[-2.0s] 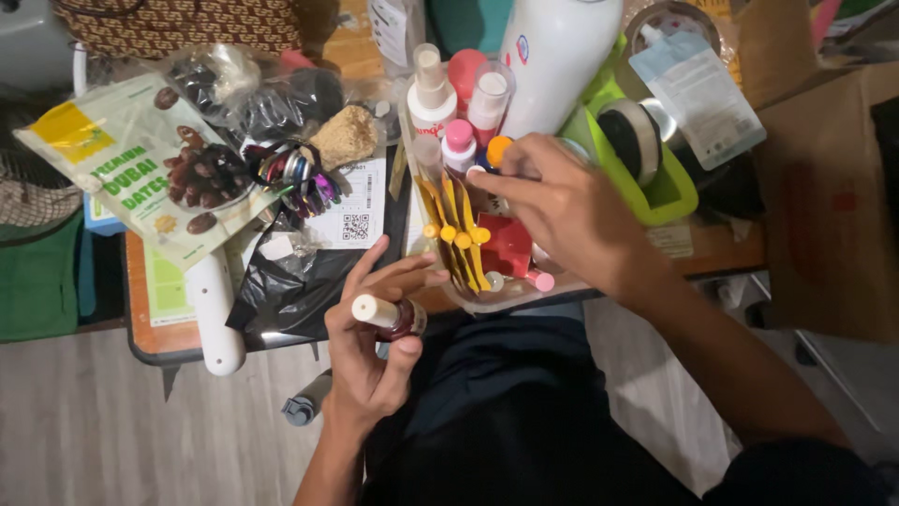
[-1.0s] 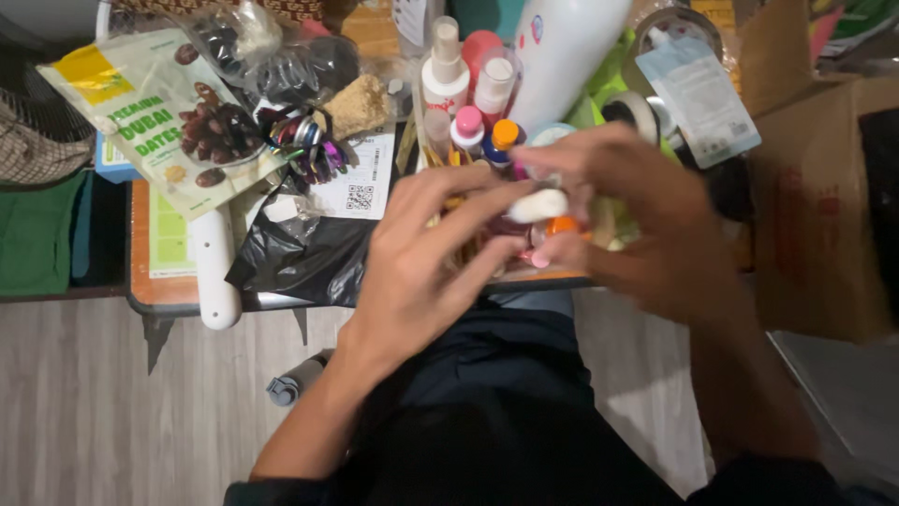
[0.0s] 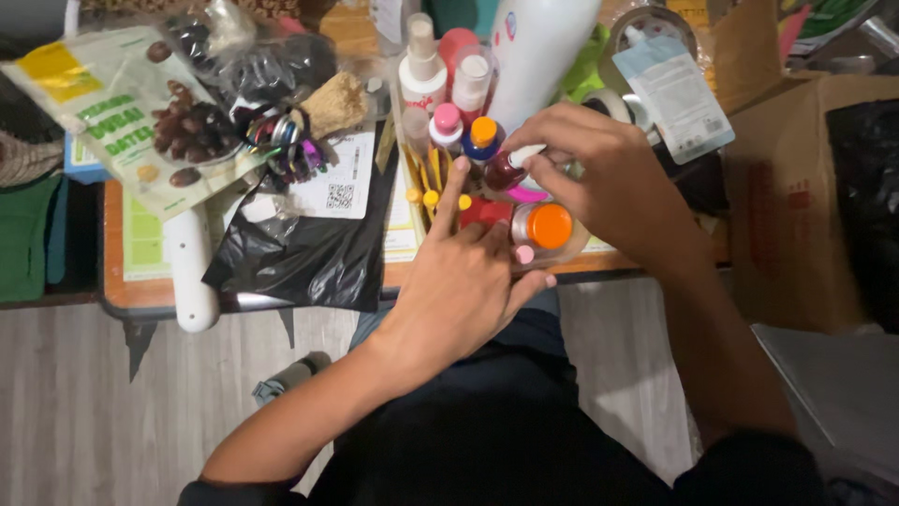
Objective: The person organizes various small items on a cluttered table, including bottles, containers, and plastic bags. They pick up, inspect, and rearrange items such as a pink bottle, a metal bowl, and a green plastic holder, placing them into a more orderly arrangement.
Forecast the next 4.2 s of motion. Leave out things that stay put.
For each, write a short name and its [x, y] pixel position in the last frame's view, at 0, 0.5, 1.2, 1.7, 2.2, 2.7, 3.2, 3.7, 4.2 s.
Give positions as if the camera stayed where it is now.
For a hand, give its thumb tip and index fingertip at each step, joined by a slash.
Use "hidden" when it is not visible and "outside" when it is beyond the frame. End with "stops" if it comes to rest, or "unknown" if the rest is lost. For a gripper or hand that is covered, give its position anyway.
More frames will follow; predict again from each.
dark red nail polish bottle with white cap: [511, 166] [482, 172] [476, 181] [484, 175] [494, 183] stops
left hand: [552, 283]/[504, 253] [503, 280]/[497, 261] [440, 268]/[442, 259] [428, 230]/[438, 210] [430, 227]/[443, 205] [466, 277]/[477, 252] [475, 274]/[466, 264] [480, 284]/[483, 254] [470, 273]/[464, 254]
right hand: [531, 161]/[516, 148] [501, 173]/[486, 153] [488, 184]/[479, 162] [520, 190]/[501, 165] [538, 196]/[540, 156] [549, 219]/[539, 202] [536, 263]/[525, 253] [533, 262]/[527, 242] [532, 262]/[532, 244]

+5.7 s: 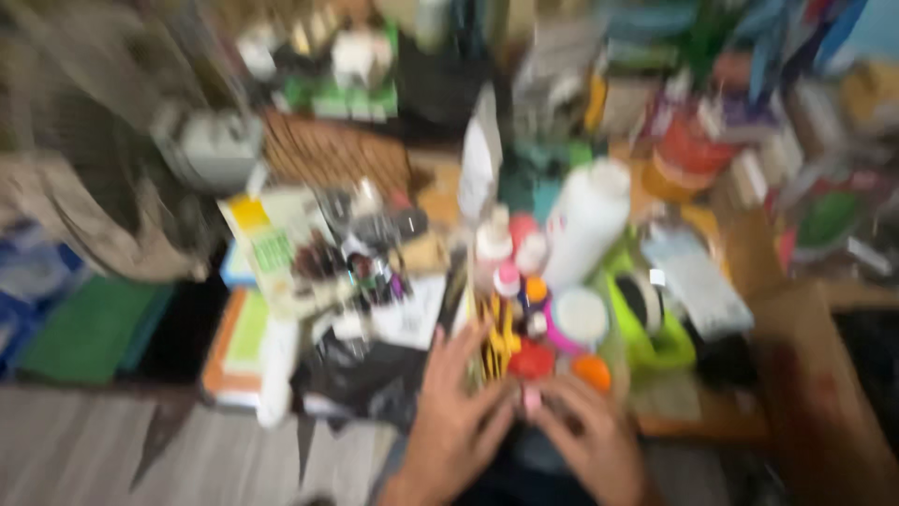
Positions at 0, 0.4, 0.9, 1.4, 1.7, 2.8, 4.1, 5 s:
slim pink lip gloss tube: [531, 401] [533, 400] [528, 401] [531, 397] [531, 398] [525, 384] stops
clear plastic bag of dark items: [375, 219] [375, 219] [375, 219] [375, 219] [375, 219] [375, 219] [375, 219] [355, 187]
black plastic mailer bag with white label: [368, 363] [368, 363] [368, 363] [368, 363] [368, 363] [368, 363] [350, 350] [386, 349]
Dubai dates pouch: [285, 253] [285, 253] [285, 253] [285, 253] [285, 253] [285, 253] [285, 253] [254, 228]
left hand: [510, 397]/[511, 371] [516, 415]/[519, 388] [512, 410]/[508, 393] [514, 412]/[519, 384] [516, 407]/[521, 381] [511, 408]/[516, 388] [428, 373]/[420, 355] [361, 201]/[344, 180]
right hand: [533, 403]/[536, 383] [532, 414]/[538, 395] [530, 403]/[532, 398] [535, 400]/[537, 384] [538, 400]/[543, 385] [535, 399]/[533, 384] [533, 423]/[531, 413] [555, 307]/[551, 295]

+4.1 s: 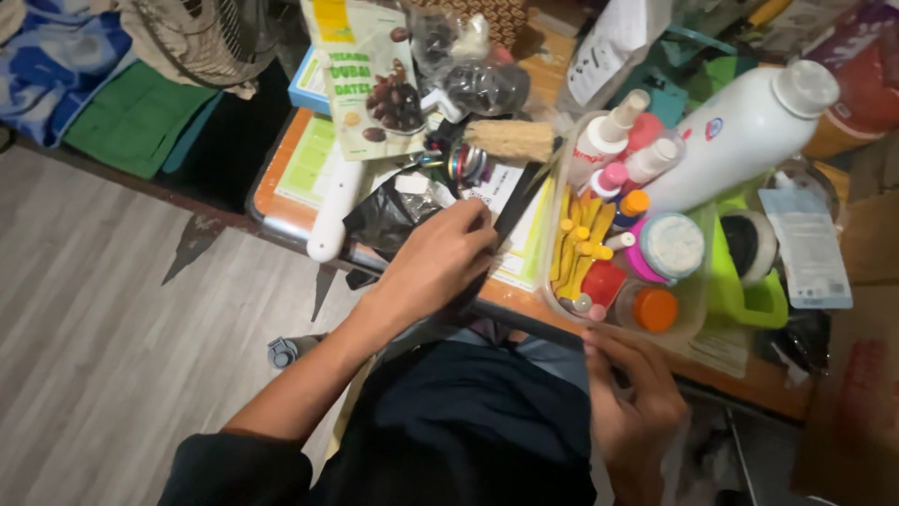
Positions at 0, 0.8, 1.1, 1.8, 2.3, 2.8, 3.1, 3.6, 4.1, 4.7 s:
pale pink bottle with wide coral cap: hidden [484, 84] [478, 81] [628, 71] [848, 311] [783, 309] [724, 307] [705, 307] [757, 348] [670, 294]
clear plastic bag of dark items: [475, 73] [467, 16] [466, 13] [485, 64] [518, 109] [528, 101] stops
black plastic mailer bag with white label: [414, 218] [454, 227] stops
Dubai dates pouch: [365, 76] [335, 42] [330, 46] [369, 58] [428, 84] stops
left hand: [490, 264]/[487, 244] [467, 39]/[454, 4] [468, 37]/outside [456, 103]/[475, 43] [479, 127]/[521, 76] [607, 175]/[627, 162] [583, 302]/[611, 284] [600, 307]/[609, 295] [646, 214]/[663, 200] [603, 290]/[605, 287]
right hand: [592, 345]/[596, 336] [692, 233]/[692, 218] [515, 67]/[491, 44] [644, 101]/[673, 70] [823, 334]/[876, 299] [787, 321]/[821, 300] [742, 328]/[773, 303] [721, 322]/[744, 308] [768, 368]/[804, 355] [656, 312]/[693, 273]

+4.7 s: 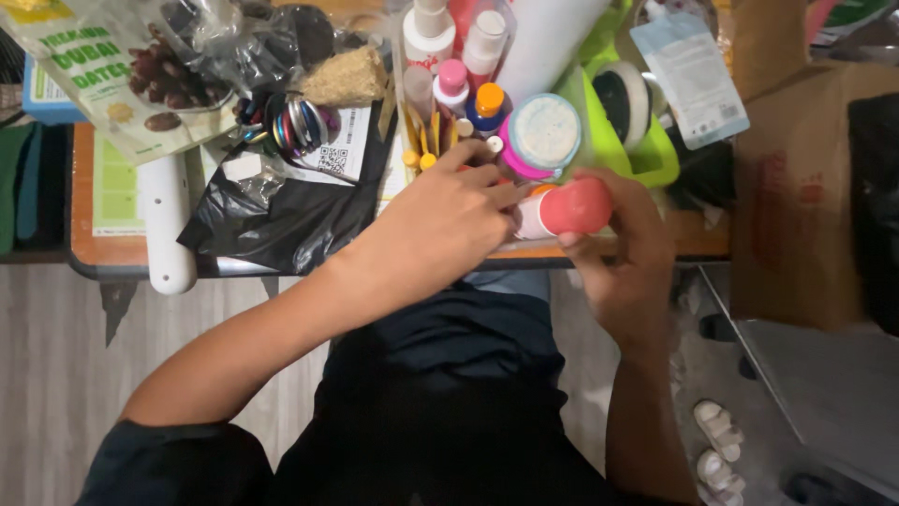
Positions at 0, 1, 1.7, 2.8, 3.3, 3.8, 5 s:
dark red nail polish bottle with white cap: [492, 146] [492, 146] [492, 146] [492, 146] [492, 146] [492, 146] [513, 118]
pale pink bottle with wide coral cap: [562, 211] [603, 205] [513, 322] [386, 221] [389, 250] [390, 241] [394, 225]
bunch of yellow spouted sachets: [427, 146] [443, 167] [441, 179] stops
left hand: [492, 228]/[496, 223] [401, 207]/[430, 177] [496, 341]/[504, 269] [439, 219]/[398, 178] [440, 243]/[396, 199] [440, 238]/[399, 198] [437, 230]/[400, 189]
right hand: [556, 232]/[584, 174] [598, 231]/[650, 191] [497, 358]/[543, 280] [510, 157]/[517, 138] [498, 172]/[501, 129] [515, 239]/[519, 199] [536, 110]/[552, 89]

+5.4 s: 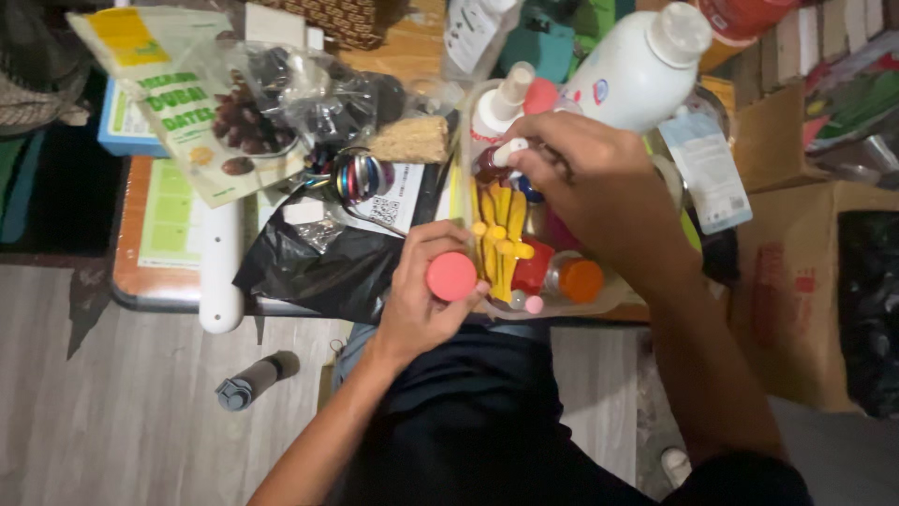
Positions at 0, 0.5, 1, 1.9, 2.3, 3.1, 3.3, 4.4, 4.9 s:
dark red nail polish bottle with white cap: [500, 157] [500, 167] [497, 164] [539, 220] stops
slim pink lip gloss tube: [534, 304] [534, 304] [534, 304] [534, 304] [534, 304] [534, 304] [534, 304] [510, 297] [516, 302]
slim tube with grey cap: [515, 301] [515, 301] [515, 301] [515, 301] [541, 311] [501, 160] [495, 172] [490, 167] [490, 167]
right hand: [513, 152]/[518, 132] [516, 170]/[509, 153] [515, 157]/[515, 136] [547, 261]/[566, 228] [578, 321]/[593, 287] [509, 173]/[512, 145] [527, 180]/[503, 162] [511, 309]/[518, 290] [562, 271]/[563, 235]

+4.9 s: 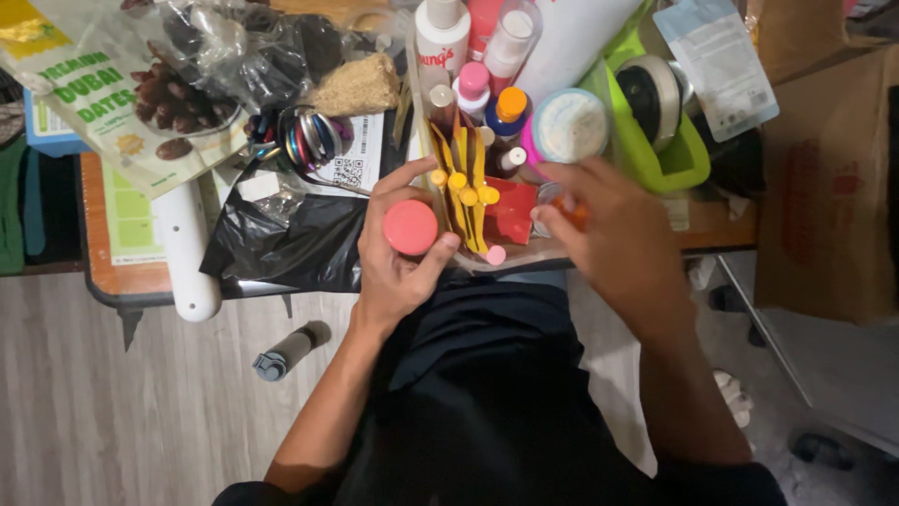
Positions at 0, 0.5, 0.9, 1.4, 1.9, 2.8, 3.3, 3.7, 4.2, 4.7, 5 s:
pale pink bottle with wide coral cap: [410, 228] [414, 228] [415, 230] [412, 230] [412, 229] [386, 233] [483, 123] [484, 108] [503, 121] [495, 126] [506, 119]
slim pink lip gloss tube: [494, 254] [494, 254] [501, 241] [521, 171] [511, 175] [597, 175] [572, 186] [597, 180] [611, 179] [605, 180] [598, 181]
left hand: [456, 234]/[427, 197] [460, 237]/[429, 198] [460, 236]/[429, 200] [459, 235]/[428, 199] [462, 234]/[431, 198] [453, 258]/[411, 185] [522, 176]/[455, 54] [515, 163]/[469, 50] [527, 167]/[497, 64] [518, 174]/[486, 72] [522, 176]/[501, 67]
right hand: [542, 215]/[539, 172] [508, 234]/[522, 190] [498, 252]/[507, 230] [523, 183]/[523, 155] [511, 184]/[509, 169] [643, 170]/[647, 149] [586, 197]/[585, 167] [635, 169]/[650, 145] [624, 180]/[642, 160] [620, 186]/[639, 172] [610, 184]/[619, 169]

